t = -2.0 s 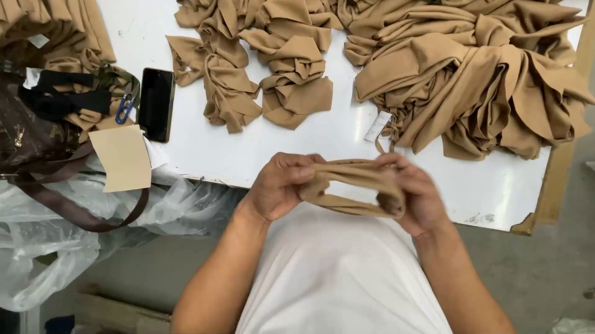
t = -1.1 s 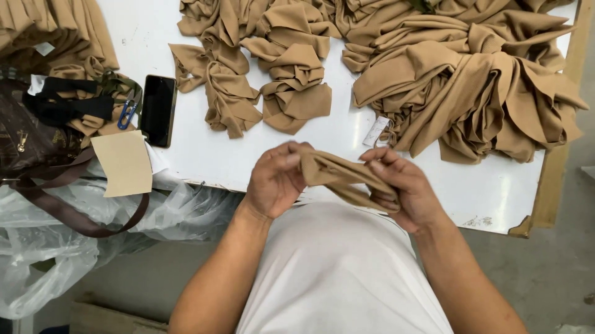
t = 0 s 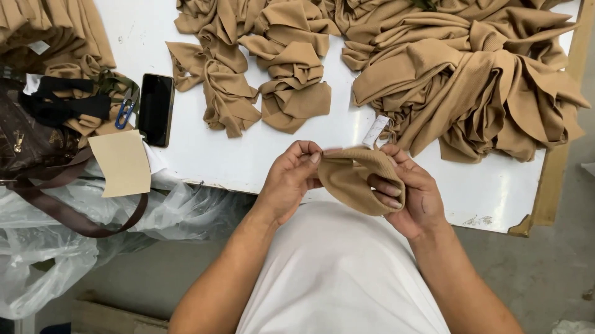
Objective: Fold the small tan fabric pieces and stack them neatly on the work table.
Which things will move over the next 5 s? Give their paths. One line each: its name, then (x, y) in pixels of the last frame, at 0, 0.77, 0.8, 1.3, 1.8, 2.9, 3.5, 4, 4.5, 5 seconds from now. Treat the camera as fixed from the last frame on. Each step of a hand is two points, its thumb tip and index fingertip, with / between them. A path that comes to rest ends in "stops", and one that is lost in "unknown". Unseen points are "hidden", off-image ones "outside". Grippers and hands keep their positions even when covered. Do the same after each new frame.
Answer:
tan fabric loop band: (355, 178) (348, 170) (346, 170) (359, 177) (359, 172) (368, 167) (362, 176) (337, 163) (332, 158) (321, 166)
left hand: (320, 153)/(323, 150) (318, 159)/(314, 155) (320, 159)/(317, 158) (347, 177)/(347, 177) (342, 165)/(340, 167) (309, 171)/(306, 156) (302, 176)/(309, 140) (282, 150)/(281, 129) (290, 171)/(280, 154) (293, 191)/(296, 170)
right hand: (391, 167)/(382, 151) (394, 173)/(384, 154) (393, 173)/(383, 155) (391, 166)/(384, 147) (400, 163)/(394, 147) (421, 157)/(420, 137) (430, 159)/(411, 132) (402, 180)/(407, 123) (374, 164)/(396, 128) (357, 172)/(372, 133)

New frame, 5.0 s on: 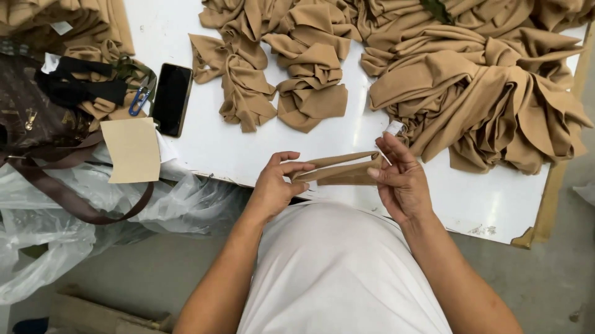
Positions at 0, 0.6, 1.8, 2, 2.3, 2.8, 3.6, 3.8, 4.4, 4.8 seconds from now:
tan fabric loop band: (335, 166) (296, 182) (265, 156) (262, 156) (264, 156) (264, 156) (294, 158) (313, 164) (277, 156) (270, 157)
folded tan fabric band: (346, 177) (346, 177) (346, 177) (335, 172) (353, 177) (353, 178) (332, 182) (329, 183) (346, 181) (362, 182)
left hand: (306, 189)/(310, 168) (265, 196)/(261, 195) (240, 165)/(231, 152) (227, 154)/(216, 140) (325, 182)/(328, 178) (319, 177)/(327, 172) (313, 156)/(316, 151) (309, 136)/(314, 131) (246, 157)/(242, 149) (290, 124)/(285, 108)
right hand: (372, 173)/(389, 136) (322, 170)/(325, 161) (300, 141)/(304, 128) (378, 155)/(377, 149) (395, 183)/(396, 180) (389, 186)/(388, 180) (366, 184)/(367, 175) (360, 187)/(369, 175) (380, 181)/(390, 172) (398, 178)/(409, 170)

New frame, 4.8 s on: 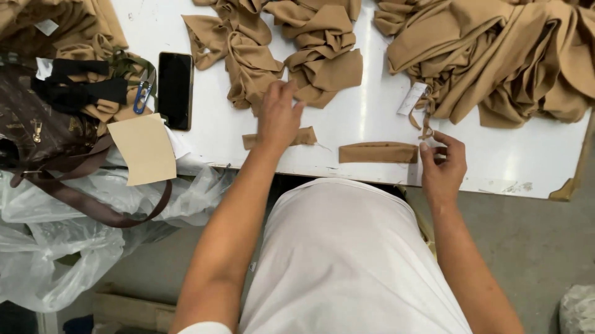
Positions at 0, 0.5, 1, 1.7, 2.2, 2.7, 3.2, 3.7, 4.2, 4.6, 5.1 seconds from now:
tan fabric loop band: (325, 74) (270, 45) (388, 79) (416, 109) (439, 96) (421, 93) (434, 79) (441, 111) (428, 111) (498, 122) (489, 124)
left hand: (302, 102)/(295, 85) outside (349, 62)/(372, 43) (421, 151)/(407, 105) (451, 158)/(432, 123) (384, 96)/(379, 97) (425, 88)/(416, 95) (421, 93)/(425, 106) (376, 83)/(388, 85) (464, 137)/(455, 123) (442, 113)/(445, 113)
right hand: (424, 145)/(435, 135) (444, 132)/(444, 124) (378, 158)/(432, 82) (462, 119)/(472, 76) (480, 125)/(492, 91) (477, 123)/(485, 114) (458, 132)/(461, 122) (453, 121)/(439, 112) (486, 141)/(453, 114) (528, 124)/(517, 113) (533, 135)/(527, 131)

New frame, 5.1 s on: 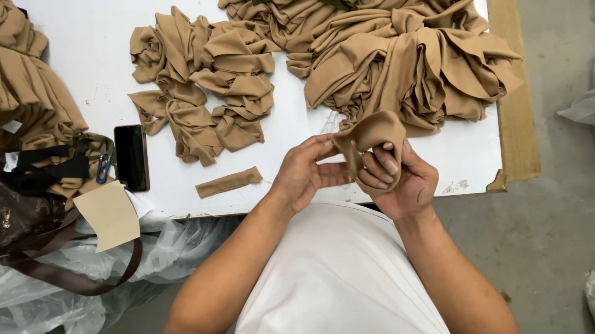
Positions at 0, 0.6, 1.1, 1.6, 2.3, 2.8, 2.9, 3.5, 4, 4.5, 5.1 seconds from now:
tan fabric loop band: (372, 142) (376, 147) (372, 149) (382, 164) (328, 173) (292, 179) (295, 177) (308, 168) (305, 170) (308, 199) (317, 181)
left hand: (333, 140)/(342, 137) (344, 152)/(347, 156) (335, 154)/(334, 153) (325, 173)/(329, 175) (270, 167)/(271, 145) (246, 153)/(239, 130) (248, 154)/(244, 133) (259, 164)/(257, 148) (255, 170)/(252, 151) (276, 194)/(277, 187) (282, 190)/(279, 189)
right hand: (401, 146)/(388, 145) (403, 151)/(387, 152) (405, 152)/(390, 156) (443, 140)/(438, 152) (380, 170)/(365, 158) (335, 199)/(321, 176) (345, 192)/(333, 170) (353, 186)/(362, 163) (347, 190)/(360, 162) (339, 206)/(345, 192) (346, 174)/(355, 175)

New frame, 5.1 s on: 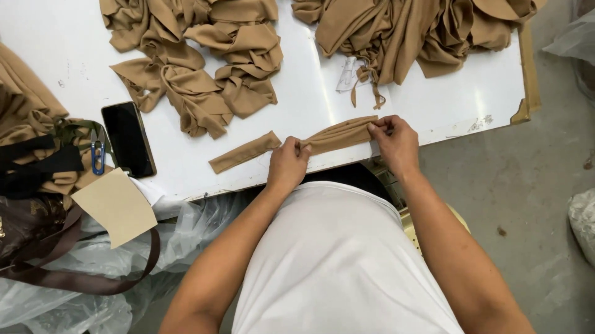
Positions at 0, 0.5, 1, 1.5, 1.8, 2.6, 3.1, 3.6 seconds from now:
small tan fabric piece: (196, 99) (196, 99) (196, 99) (196, 99) (179, 69) (251, 63) (429, 124) (474, 174)
left hand: (308, 150)/(302, 151) (314, 149)/(309, 155) (301, 137)/(292, 147) (198, 97)/(182, 90) (186, 66)/(176, 48) (235, 29)/(230, 24) (265, 65)/outside (227, 42)/(230, 21)
right hand: (370, 125)/(379, 125) (380, 126)/(383, 126) (371, 125)/(382, 117) (381, 128)/(393, 117) (386, 128)/(395, 116) (383, 131)/(385, 94) (437, 133)/(431, 117) (488, 173)/(481, 163)

